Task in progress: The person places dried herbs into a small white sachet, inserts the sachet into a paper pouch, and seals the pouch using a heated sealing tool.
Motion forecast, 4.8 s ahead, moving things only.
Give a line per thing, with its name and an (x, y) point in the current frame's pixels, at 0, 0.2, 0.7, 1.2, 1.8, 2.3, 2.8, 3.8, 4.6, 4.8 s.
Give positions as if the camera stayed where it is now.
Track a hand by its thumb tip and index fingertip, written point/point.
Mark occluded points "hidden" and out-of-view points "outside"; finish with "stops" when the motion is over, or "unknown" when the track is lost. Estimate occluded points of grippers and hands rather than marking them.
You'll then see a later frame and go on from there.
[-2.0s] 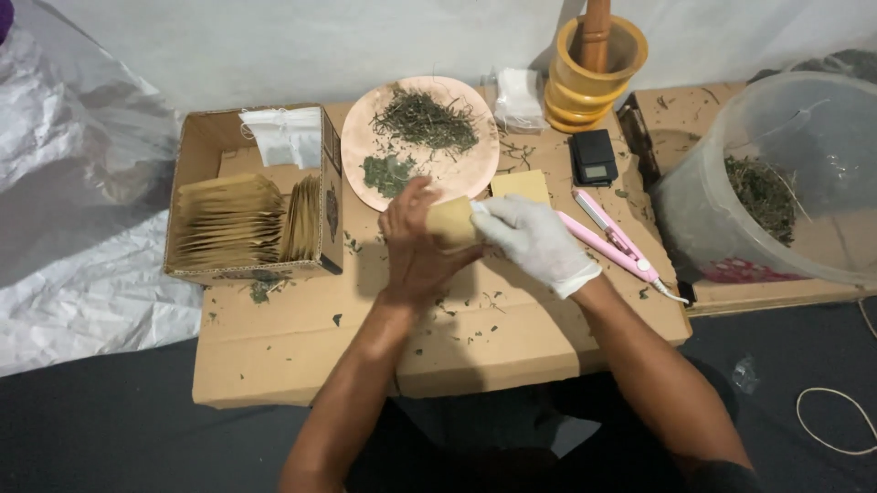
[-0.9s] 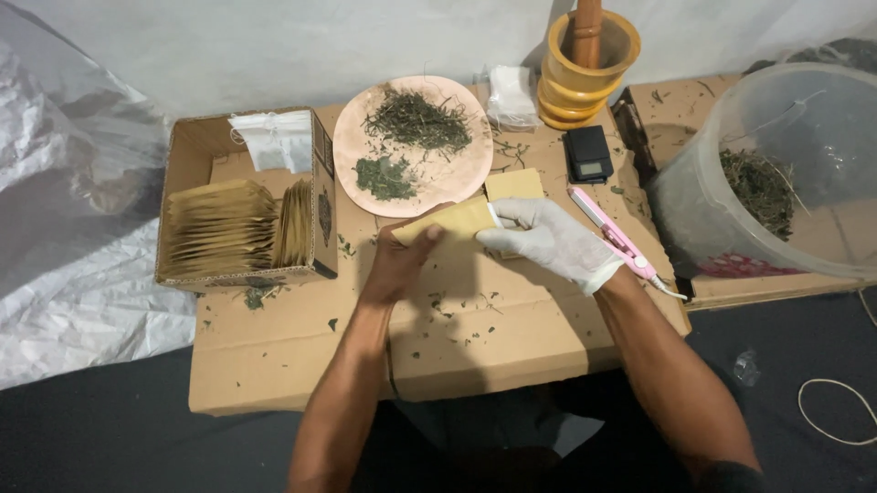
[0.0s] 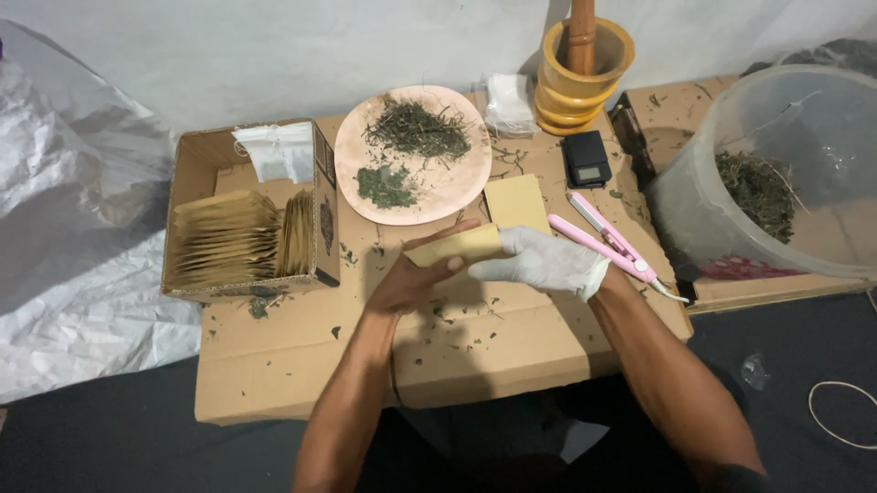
brown paper pouch: (456, 246) (457, 248) (458, 238) (445, 220) (464, 199) (462, 228) (461, 252) (441, 229) (466, 256) (469, 264)
left hand: (462, 262)/(471, 223) (454, 257)/(465, 209) (453, 250)/(459, 252) (419, 229)/(445, 224) (442, 226)/(461, 214) (453, 237)/(454, 239) (453, 241)/(449, 251) (426, 201)/(430, 205) (447, 224)/(443, 231) (453, 227)/(450, 231)
right hand: (469, 275)/(454, 254) (478, 281)/(458, 260) (481, 261)/(470, 256) (489, 225)/(480, 202) (459, 239)/(470, 241) (466, 261)/(489, 271) (462, 258)/(492, 278) (458, 271)/(480, 292) (470, 243)/(484, 261) (467, 235)/(491, 263)

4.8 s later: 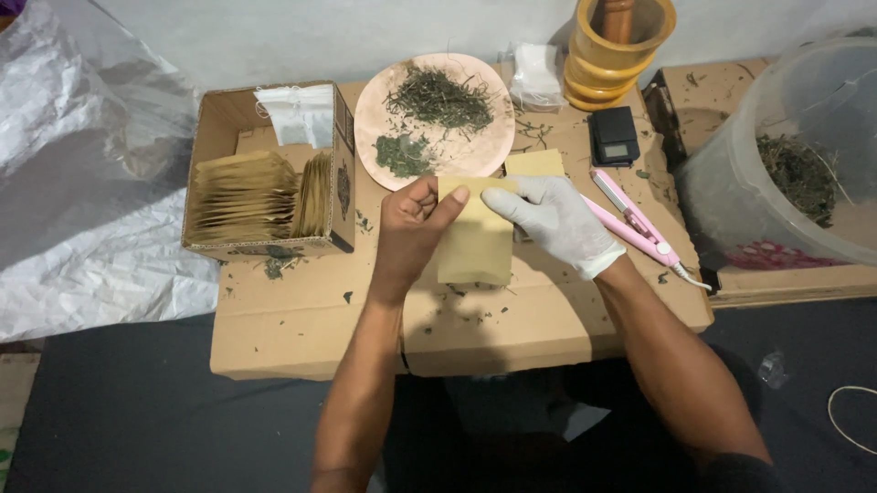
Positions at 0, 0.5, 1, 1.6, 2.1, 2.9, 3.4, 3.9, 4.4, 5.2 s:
brown paper pouch: (476, 230) (471, 230) (457, 208) (444, 205) (456, 216) (468, 228) (468, 230) (468, 230) (460, 215) (457, 203)
pink heat sealing iron: (630, 222) (630, 222) (620, 218) (611, 214) (601, 217) (487, 202) (488, 199) (488, 200) (476, 203) (480, 198)
left hand: (462, 192)/(459, 197) (444, 191)/(449, 196) (445, 206)/(446, 195) (433, 205)/(433, 197) (443, 221)/(449, 202) (466, 219)/(468, 204) (459, 222)/(463, 209) (462, 222)/(466, 208) (458, 180)/(463, 169) (485, 198)/(474, 178)
right hand: (475, 200)/(498, 230) (483, 202)/(490, 213) (550, 174)/(554, 145) (595, 235)/(627, 208) (604, 250)/(614, 212) (496, 226)/(496, 189) (500, 223)/(496, 187) (498, 222)/(493, 190) (489, 221)/(488, 198) (495, 215)/(487, 186)

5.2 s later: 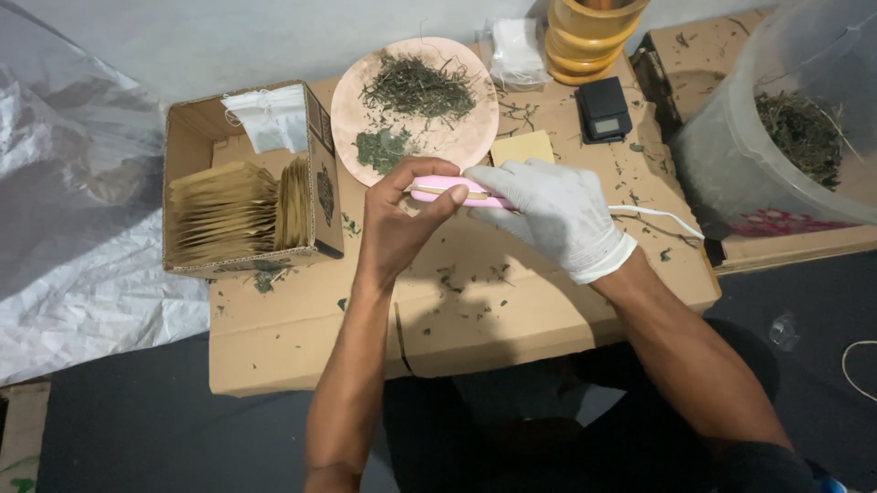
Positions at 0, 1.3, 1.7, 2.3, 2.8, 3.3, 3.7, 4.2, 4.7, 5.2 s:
brown paper pouch: (441, 200) (439, 204) (439, 203) (442, 203) (453, 202) (450, 208) (445, 209) (458, 209) (439, 213) (436, 211)
pink heat sealing iron: (463, 193) (461, 199) (461, 197) (463, 198) (462, 208) (465, 214) (467, 213) (466, 215) (465, 211) (461, 208)
left hand: (470, 192)/(456, 172) (468, 208)/(458, 178) (456, 208)/(443, 178) (432, 207)/(425, 177) (442, 198)/(434, 190) (431, 205)/(434, 196) (464, 213)/(450, 208) (446, 201)/(445, 202) (452, 214)/(443, 208) (463, 218)/(448, 198)
right hand: (482, 208)/(471, 178) (478, 215)/(464, 182) (478, 212)/(468, 181) (482, 213)/(472, 181) (478, 225)/(460, 187) (482, 234)/(465, 199) (475, 234)/(473, 205) (474, 234)/(486, 215) (472, 231)/(488, 212) (473, 232)/(478, 207)

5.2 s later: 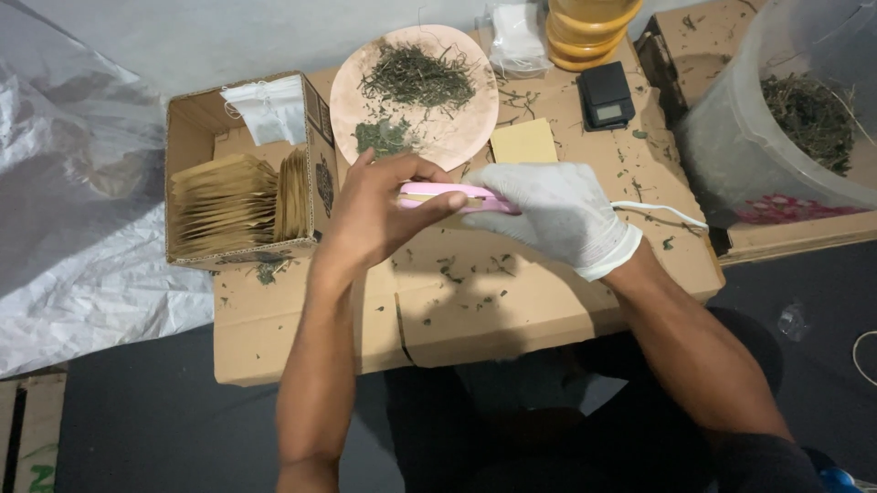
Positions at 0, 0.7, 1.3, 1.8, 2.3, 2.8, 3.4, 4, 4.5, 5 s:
brown paper pouch: (433, 200) (441, 200) (435, 201) (440, 200) (447, 198) (447, 203) (456, 208) (458, 206) (460, 209) (464, 212)
pink heat sealing iron: (459, 197) (457, 198) (457, 198) (459, 196) (459, 194) (468, 182) (473, 176) (476, 175) (480, 175) (487, 179)
left hand: (460, 207)/(445, 186) (412, 209)/(416, 180) (462, 208)/(456, 175) (446, 207)/(426, 159) (432, 201)/(423, 163) (442, 200)/(444, 188) (433, 202)/(440, 224) (424, 195)/(443, 223) (422, 197)/(451, 218) (426, 200)/(457, 210)
right hand: (471, 221)/(476, 196) (475, 217)/(464, 190) (468, 219)/(469, 193) (474, 214)/(477, 191) (478, 212)/(473, 188) (481, 201)/(476, 175) (479, 201)/(480, 172) (482, 198)/(483, 172) (484, 197)/(483, 172) (492, 198)/(490, 172)

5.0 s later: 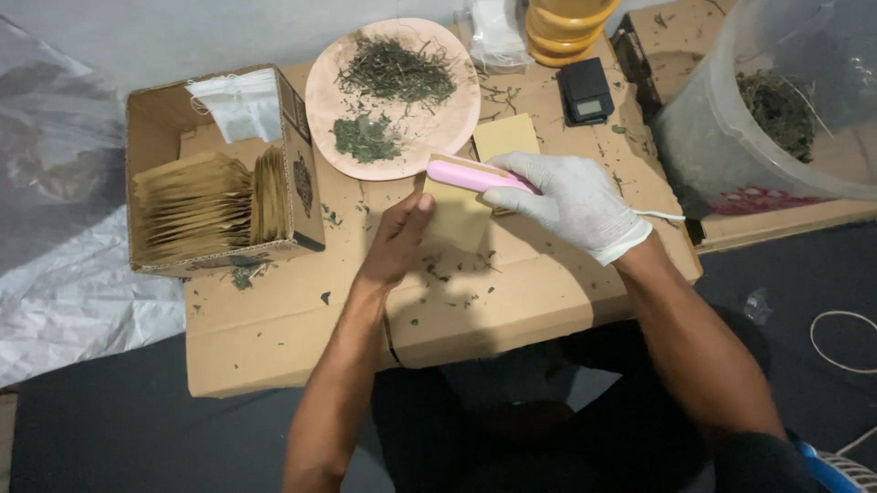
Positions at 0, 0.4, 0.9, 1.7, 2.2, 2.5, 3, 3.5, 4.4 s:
brown paper pouch: (456, 211) (456, 202) (332, 190) (228, 157) (249, 160) (248, 175) (253, 180) (256, 183) (252, 192)
pink heat sealing iron: (482, 177) (525, 177) (618, 160) (601, 176) (601, 177) (598, 175) (597, 178) (600, 178) (616, 192)
left hand: (418, 200)/(448, 209) (420, 197)/(449, 213) (298, 211)/(319, 200) (205, 172)/(208, 149) (231, 186)/(208, 145) (239, 194)/(224, 143) (243, 198)/(245, 170) (243, 200)/(238, 193) (420, 236)/(418, 225)
right hand: (489, 196)/(485, 170) (529, 202)/(528, 165) (610, 184)/(634, 162) (594, 201)/(626, 190) (588, 201)/(621, 184) (587, 198)/(623, 187) (586, 196)/(621, 188) (589, 195)/(626, 193) (454, 238)/(452, 236)

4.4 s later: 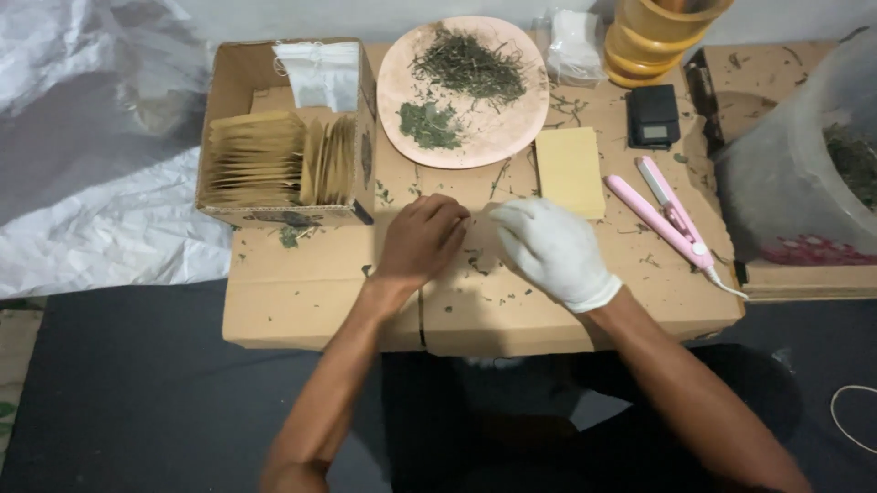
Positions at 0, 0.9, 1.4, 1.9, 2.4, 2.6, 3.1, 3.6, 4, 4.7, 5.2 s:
small white sachet: hidden hidden (350, 84) (350, 84) (344, 88) (336, 90) (347, 85) (347, 81) (342, 76) (328, 37) (395, 85)
left hand: (464, 225)/(463, 215) (407, 199)/(410, 195) (335, 85)/(316, 90) (358, 86)/(324, 86) (335, 105)/(318, 105) (332, 104)/(317, 100) (330, 91)/(320, 66) (327, 91)/(315, 45) (318, 82)/(306, 27) (309, 51)/outside (378, 98)/(349, 47)
right hand: (502, 232)/(498, 230) (484, 218)/(478, 210) (487, 212)/(478, 203) (484, 212)/(477, 203) (482, 213)/(477, 210) (484, 217)/(478, 212) (484, 217)/(478, 213) (485, 218)/(479, 211) (487, 219)/(480, 211) (487, 220)/(479, 210) (480, 219)/(478, 203)

